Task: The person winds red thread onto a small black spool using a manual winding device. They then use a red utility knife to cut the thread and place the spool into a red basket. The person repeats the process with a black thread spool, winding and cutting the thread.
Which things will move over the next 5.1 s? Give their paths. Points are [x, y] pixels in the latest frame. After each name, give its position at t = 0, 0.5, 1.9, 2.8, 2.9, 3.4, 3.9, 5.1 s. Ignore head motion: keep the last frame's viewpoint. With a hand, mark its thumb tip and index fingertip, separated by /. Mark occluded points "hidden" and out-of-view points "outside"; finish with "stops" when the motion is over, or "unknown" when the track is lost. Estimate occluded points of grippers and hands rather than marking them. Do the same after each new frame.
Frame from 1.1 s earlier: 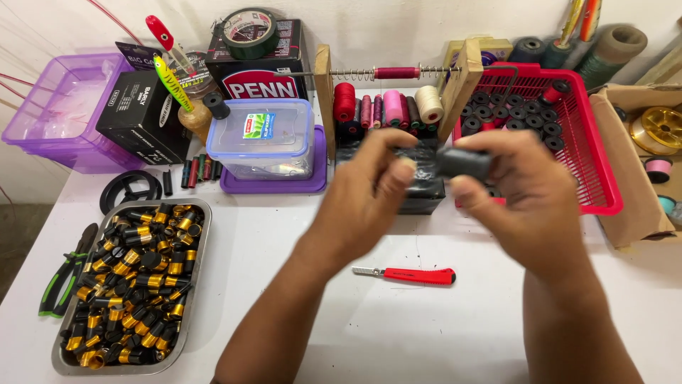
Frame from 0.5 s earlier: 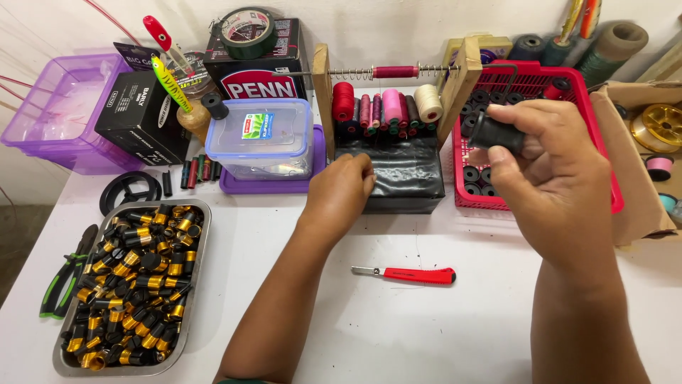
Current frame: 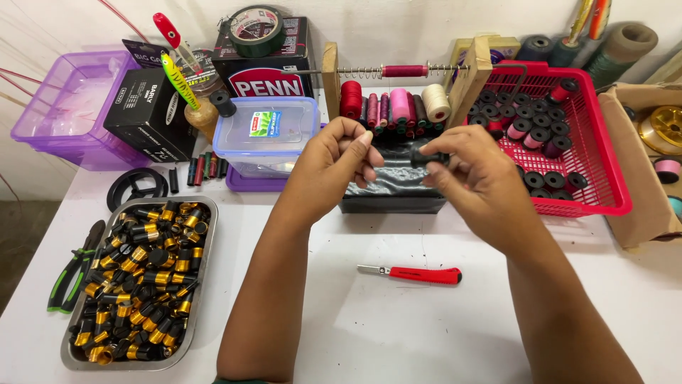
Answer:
small black spool: [429, 159] [414, 160] [388, 188] [412, 175] [413, 182] [422, 178] [428, 159] [397, 196]
left hand: [366, 138]/[367, 144] [363, 130]/[368, 138] [353, 116]/[367, 120] [398, 147]/[401, 156] [407, 146]/[423, 142] [426, 164]/[425, 167] [410, 152]/[411, 163] [381, 185]/[382, 189]
right hand: [431, 168]/[422, 156] [417, 174]/[410, 154] [394, 194]/[395, 195] [424, 171]/[422, 175] [425, 181]/[426, 183] [433, 174]/[430, 174] [436, 168]/[424, 147] [411, 207]/[396, 184]

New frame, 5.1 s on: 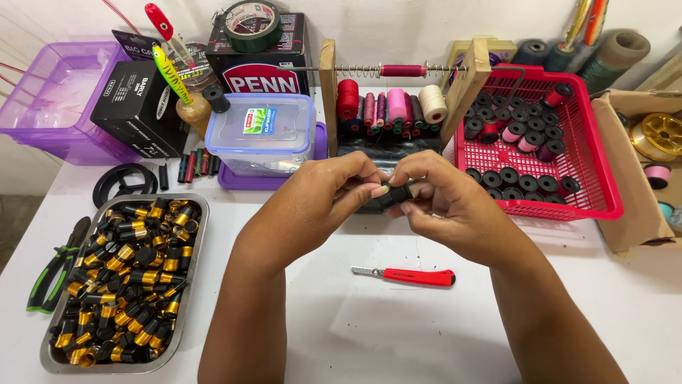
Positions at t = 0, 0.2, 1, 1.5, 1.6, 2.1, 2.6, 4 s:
small black spool: [393, 197] [384, 203] [376, 210] [376, 212] [376, 212] [384, 209] [404, 211] [427, 163]
left hand: [377, 186]/[378, 190] [370, 186]/[371, 191] [366, 190]/[367, 197] [367, 189]/[368, 197] [367, 189]/[367, 197] [372, 177]/[378, 185] [380, 156]/[400, 156] [419, 189]/[416, 189]
right hand: [406, 209]/[392, 185] [401, 214]/[388, 188] [388, 221]/[368, 199] [384, 220]/[366, 197] [383, 220]/[365, 196] [388, 224]/[379, 201] [412, 233]/[414, 201] [426, 175]/[428, 160]

